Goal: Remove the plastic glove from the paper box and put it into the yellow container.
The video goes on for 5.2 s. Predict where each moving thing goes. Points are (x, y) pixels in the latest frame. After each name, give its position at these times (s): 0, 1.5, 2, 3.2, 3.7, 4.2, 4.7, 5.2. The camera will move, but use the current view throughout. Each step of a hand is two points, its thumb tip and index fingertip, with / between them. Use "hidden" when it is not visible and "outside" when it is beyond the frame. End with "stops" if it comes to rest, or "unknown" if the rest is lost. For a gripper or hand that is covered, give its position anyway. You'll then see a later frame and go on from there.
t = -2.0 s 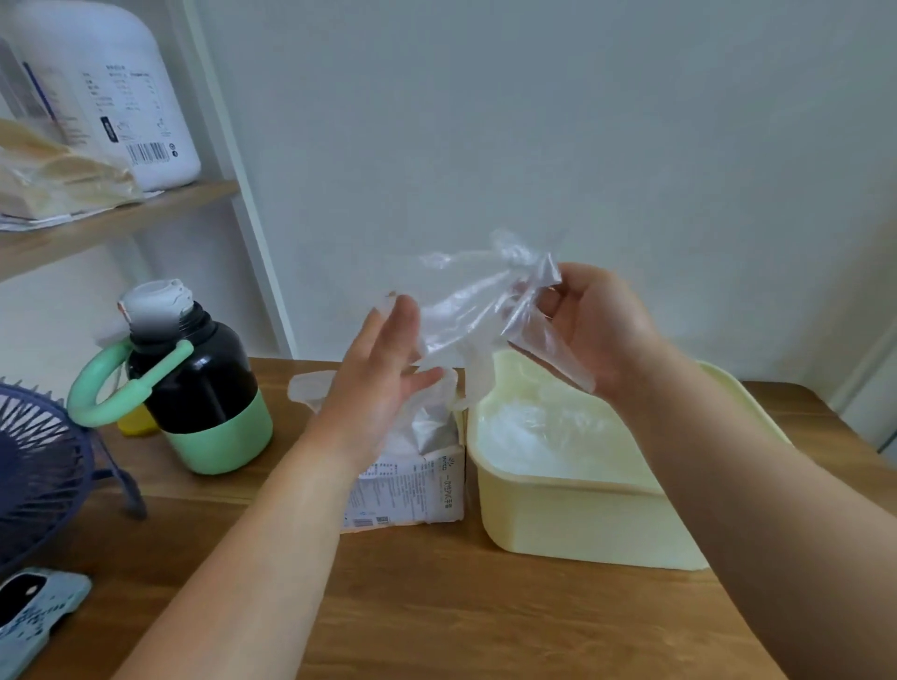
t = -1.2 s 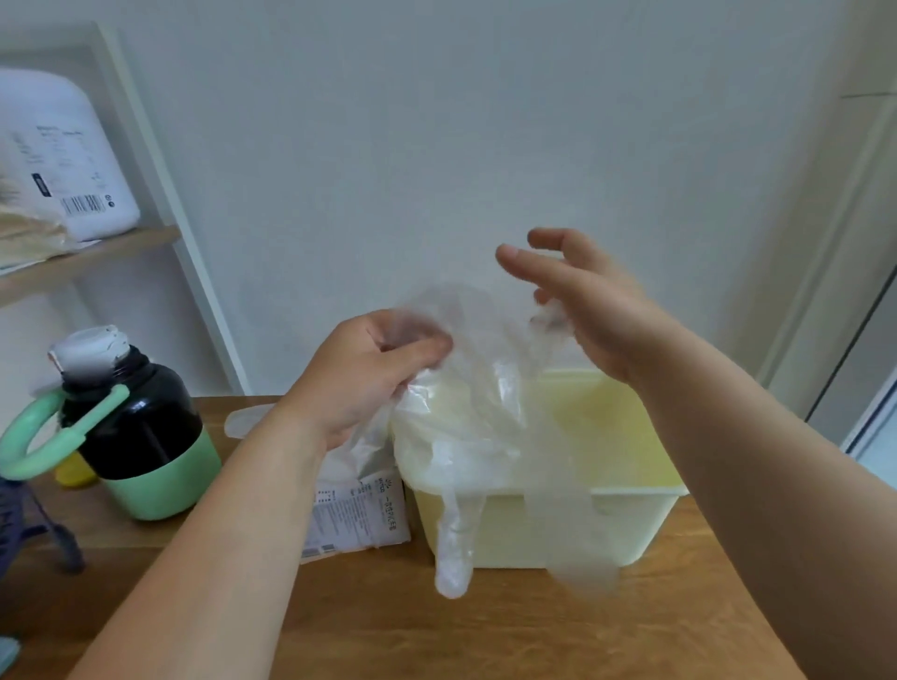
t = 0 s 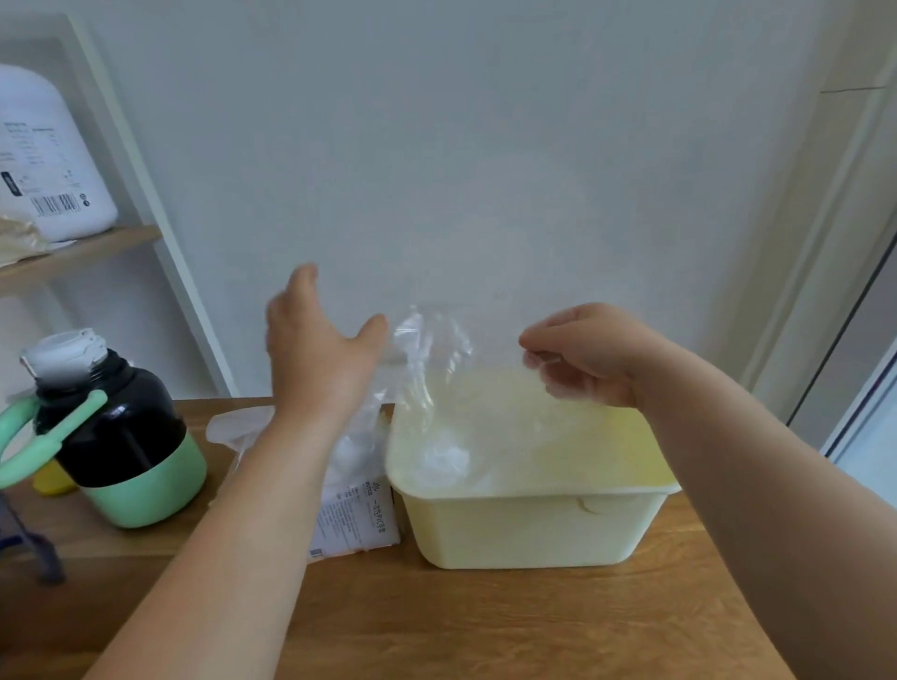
clear plastic glove: (469, 400) (389, 443) (389, 443) hidden hidden hidden hidden hidden
clear plastic glove: hidden hidden (303, 449) (425, 348) (381, 354) (418, 363) (487, 401) (507, 430)
left hand: (381, 309)/(326, 260) (340, 447)/(334, 401) (332, 411)/(334, 399) (399, 344)/(399, 333) (351, 301)/(344, 310) (333, 300)/(381, 306) (420, 356)/(370, 300) (480, 483)/(515, 459)
right hand: (522, 352)/(524, 355) (357, 389)/(359, 372) (330, 428)/(359, 444) (469, 348)/(457, 341) (464, 255)/(476, 288) (435, 287)/(429, 297) (555, 390)/(541, 381) (555, 395)/(530, 371)

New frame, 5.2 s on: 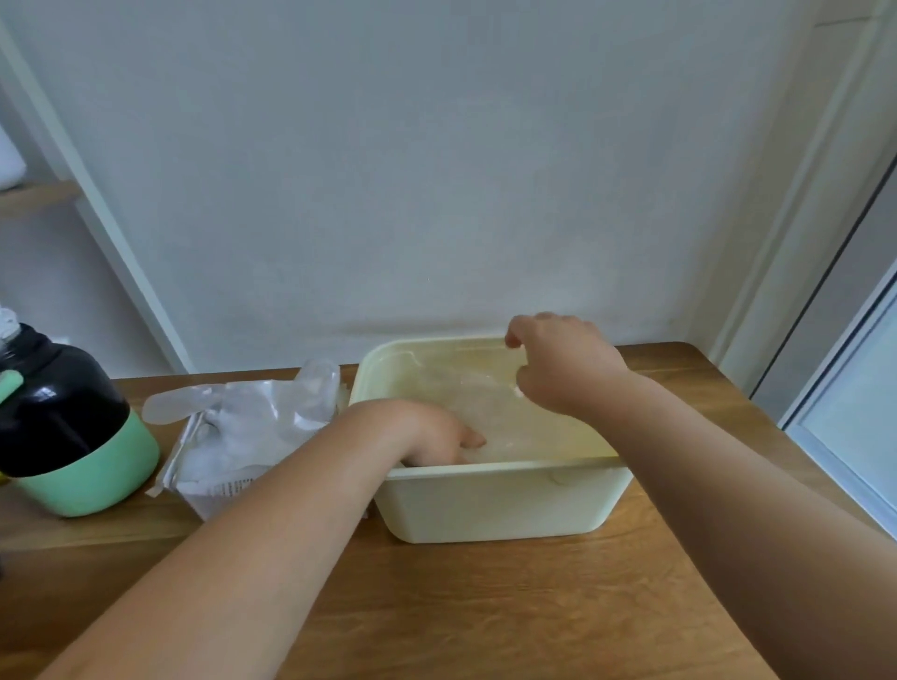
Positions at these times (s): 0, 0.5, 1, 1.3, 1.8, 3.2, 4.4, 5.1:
clear plastic glove: (476, 400) (407, 399) (407, 399) (407, 399) (407, 399) hidden hidden hidden
clear plastic glove: hidden hidden hidden (276, 428) (260, 415) (401, 469) (491, 406) (453, 412)
left hand: (450, 455)/(487, 429) (385, 341)/(404, 337) (308, 438)/(300, 391) (296, 429)/(295, 412) (253, 374)/(260, 393) (394, 370)/(392, 324) (503, 408)/(478, 380) (471, 392)/(487, 383)
right hand: (527, 361)/(501, 337) (450, 394)/(467, 384) (309, 415)/(292, 390) (284, 426)/(288, 408) (303, 362)/(301, 384) (352, 294)/(372, 311) (562, 368)/(565, 369) (510, 453)/(511, 416)

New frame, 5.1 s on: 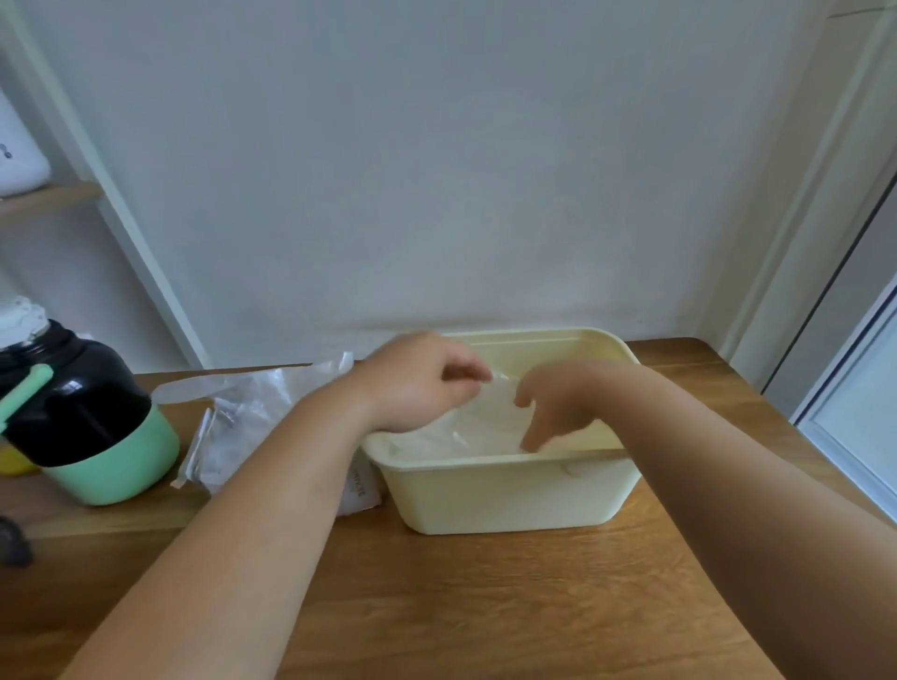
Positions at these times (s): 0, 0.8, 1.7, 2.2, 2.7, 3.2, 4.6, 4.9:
clear plastic glove: hidden (282, 418) (315, 259) (383, 329) (366, 350) (491, 399) (462, 375) (462, 375)
left hand: (483, 386)/(498, 377) (315, 429)/(312, 419) (321, 369)/(320, 351) (331, 306)/(336, 341) (405, 334)/(410, 334) (472, 374)/(483, 353) (316, 410)/(294, 367) (305, 421)/(313, 403)
right hand: (521, 446)/(522, 410) (309, 420)/(292, 387) (411, 266)/(410, 267) (480, 264)/(458, 272) (318, 290)/(325, 330) (539, 387)/(533, 385) (327, 371)/(321, 360) (291, 418)/(301, 384)

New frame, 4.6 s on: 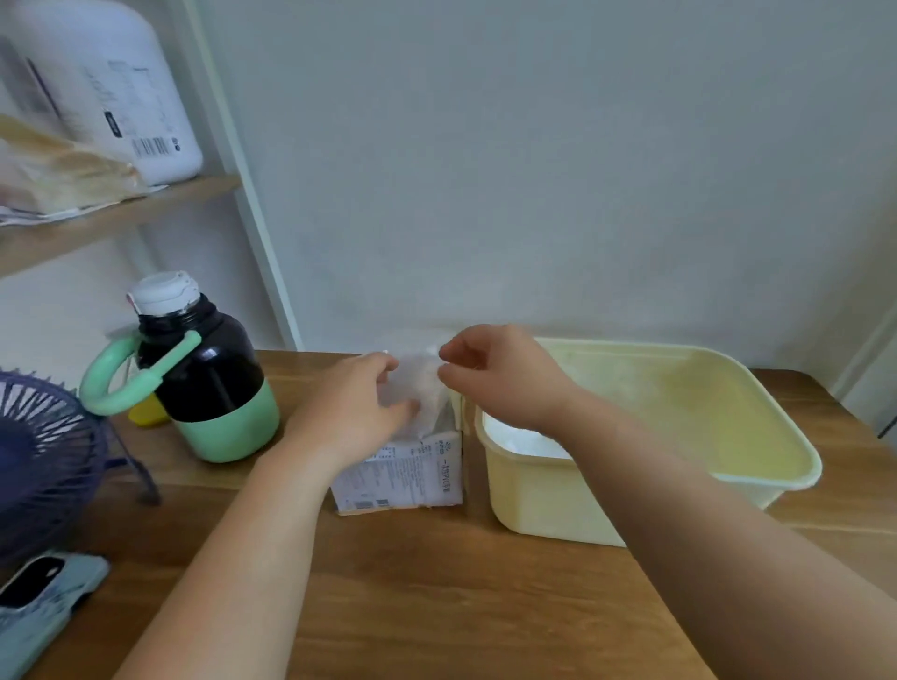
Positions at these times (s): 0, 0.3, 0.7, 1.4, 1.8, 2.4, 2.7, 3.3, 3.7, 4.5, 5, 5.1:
clear plastic glove: hidden (410, 386) (397, 395) (417, 367) (392, 402) (417, 346) (479, 262) (494, 322) (514, 346) (611, 398) (585, 404) (585, 404)
left hand: (421, 399)/(399, 357) (408, 408)/(417, 392) (425, 366)/(402, 338) (428, 387)/(419, 382) (412, 377)/(426, 375) (421, 390)/(429, 374) (390, 404)/(379, 432) (449, 314)/(445, 318) (523, 338)/(541, 343) (584, 457)/(593, 433) (591, 428)/(594, 400) (583, 389)/(594, 376)
right hand: (441, 363)/(433, 352) (401, 404)/(407, 373) (411, 379)/(437, 407) (445, 332)/(448, 347) (396, 391)/(424, 406) (441, 328)/(443, 349) (513, 278)/(522, 287) (551, 273)/(551, 298) (459, 307)/(453, 348) (661, 413)/(672, 325) (626, 445)/(607, 415) (619, 411)/(597, 389)

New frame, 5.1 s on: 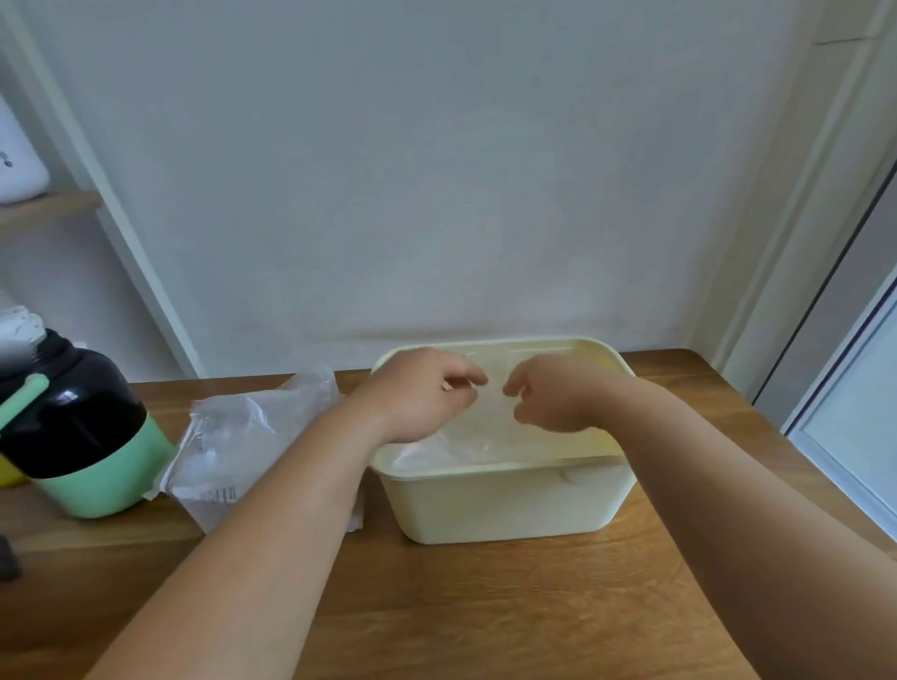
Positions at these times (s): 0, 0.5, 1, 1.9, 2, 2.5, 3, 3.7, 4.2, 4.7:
clear plastic glove: hidden (297, 416) (258, 414) (332, 323) (336, 327) (327, 338) (435, 405) (499, 401) (487, 400) (430, 406)
left hand: (479, 392)/(493, 377) (309, 452)/(299, 403) (273, 410)/(243, 371) (303, 352)/(243, 267) (315, 339)/(273, 274) (281, 306)/(292, 318) (380, 323)/(407, 327) (479, 450)/(478, 415) (467, 464)/(466, 441) (360, 351)/(381, 344)
right hand: (517, 408)/(500, 389) (313, 407)/(296, 388) (276, 411)/(304, 438) (384, 303)/(384, 301) (388, 301)/(387, 301) (387, 267)/(401, 307) (499, 385)/(496, 382) (585, 424)/(581, 427) (507, 455)/(509, 436) (451, 370)/(433, 357)

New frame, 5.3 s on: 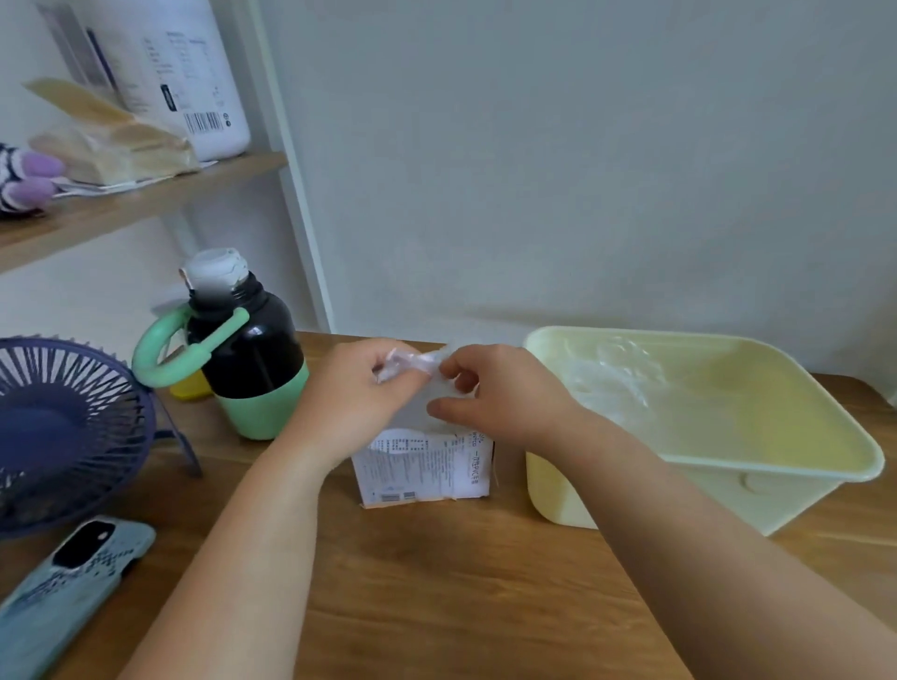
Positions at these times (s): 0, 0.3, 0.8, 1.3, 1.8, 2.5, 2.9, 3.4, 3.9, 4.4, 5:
clear plastic glove: (418, 372) (425, 367) (509, 313) (544, 332) (572, 305) (653, 393) (645, 396) (635, 413) (639, 429) (629, 418) (591, 414)
left hand: (432, 357)/(434, 376) (428, 359)/(426, 343) (408, 381)/(410, 353) (488, 296)/(494, 313) (583, 302)/(590, 275) (656, 453)/(642, 405) (642, 421)/(645, 400) (597, 478)/(584, 470) (644, 389)/(659, 374) (602, 459)/(584, 451) (508, 325)/(529, 315)
right hand: (428, 398)/(433, 372) (441, 351)/(464, 382) (572, 268)/(555, 276) (607, 282)/(596, 312) (623, 232)/(570, 301) (726, 425)/(733, 408) (675, 449)/(649, 415) (700, 476)/(661, 428) (674, 420)/(626, 382) (690, 471)/(649, 414) (592, 365)/(580, 342)

